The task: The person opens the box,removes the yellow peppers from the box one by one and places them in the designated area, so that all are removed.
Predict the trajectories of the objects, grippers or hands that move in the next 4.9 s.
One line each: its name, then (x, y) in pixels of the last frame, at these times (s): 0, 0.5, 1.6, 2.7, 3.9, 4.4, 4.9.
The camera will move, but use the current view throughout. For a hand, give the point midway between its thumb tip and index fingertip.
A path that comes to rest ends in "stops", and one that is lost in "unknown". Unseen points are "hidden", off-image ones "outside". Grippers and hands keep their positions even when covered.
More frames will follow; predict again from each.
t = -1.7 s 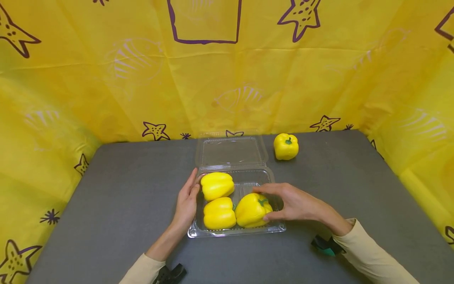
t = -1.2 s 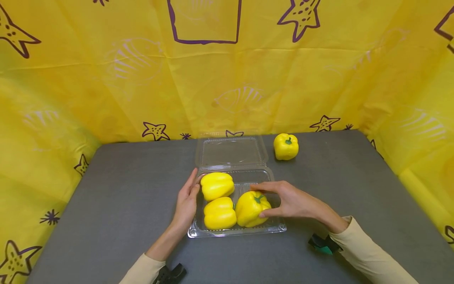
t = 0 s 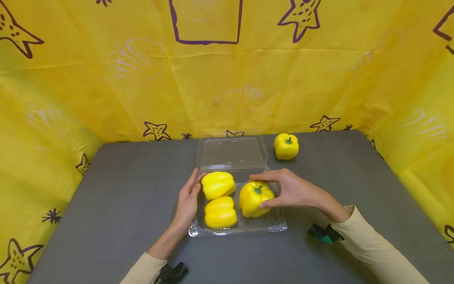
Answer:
yellow bell pepper: (256, 199) (266, 186) (294, 161) (315, 144) (310, 147) stops
right hand: (252, 194) (263, 182) (293, 155) (312, 140) stops

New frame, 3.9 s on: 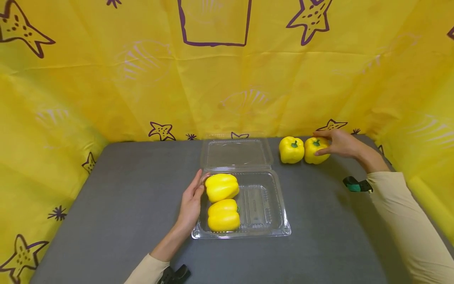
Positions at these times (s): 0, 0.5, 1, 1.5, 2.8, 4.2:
right hand: (313, 145) (314, 144) (315, 142) (311, 141) (278, 169) (247, 201)

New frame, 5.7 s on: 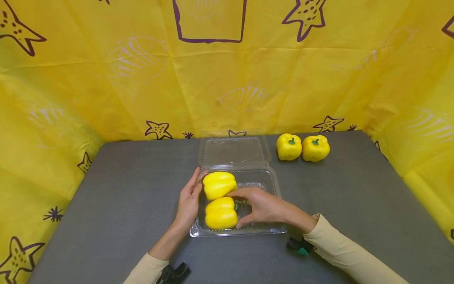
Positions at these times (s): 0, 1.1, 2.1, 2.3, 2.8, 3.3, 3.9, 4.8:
yellow bell pepper: (221, 214) (220, 214) (226, 213) (226, 213) (232, 211) (229, 212) (237, 208) (234, 211)
right hand: (228, 214) (226, 215) (231, 214) (231, 214) (235, 210) (230, 213) (238, 208) (231, 212)

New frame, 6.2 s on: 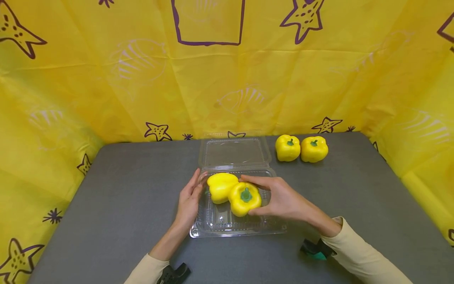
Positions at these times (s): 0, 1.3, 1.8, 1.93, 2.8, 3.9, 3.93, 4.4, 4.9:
yellow bell pepper: (245, 199) (285, 175) (301, 166) (306, 163) (319, 150) (349, 137) (349, 137) (349, 144) (343, 148)
right hand: (243, 196) (285, 173) (302, 164) (308, 160) (321, 146) (356, 131) (356, 131) (353, 138) (348, 142)

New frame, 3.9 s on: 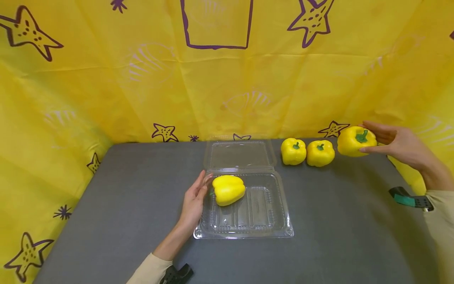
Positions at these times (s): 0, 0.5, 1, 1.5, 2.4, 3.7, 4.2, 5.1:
yellow bell pepper: (356, 141) (356, 148) (350, 151) (347, 154) stops
right hand: (364, 135) (361, 142) (355, 146) (353, 148) (350, 137) (304, 146) (286, 152) (256, 164)

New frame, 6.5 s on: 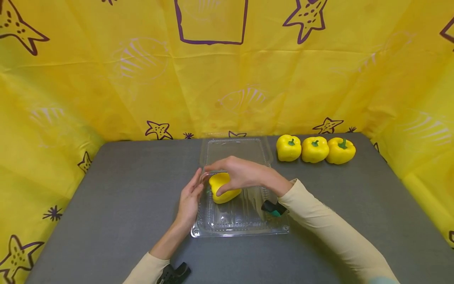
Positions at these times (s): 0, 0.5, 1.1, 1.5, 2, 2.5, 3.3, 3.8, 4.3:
yellow bell pepper: (224, 188) (221, 189) (219, 190) (225, 187) (230, 185) (233, 181) (254, 171) (267, 163) (281, 157)
right hand: (209, 184) (208, 194) (209, 191) (218, 185) (224, 181) (229, 176) (251, 165) (267, 155) (284, 149)

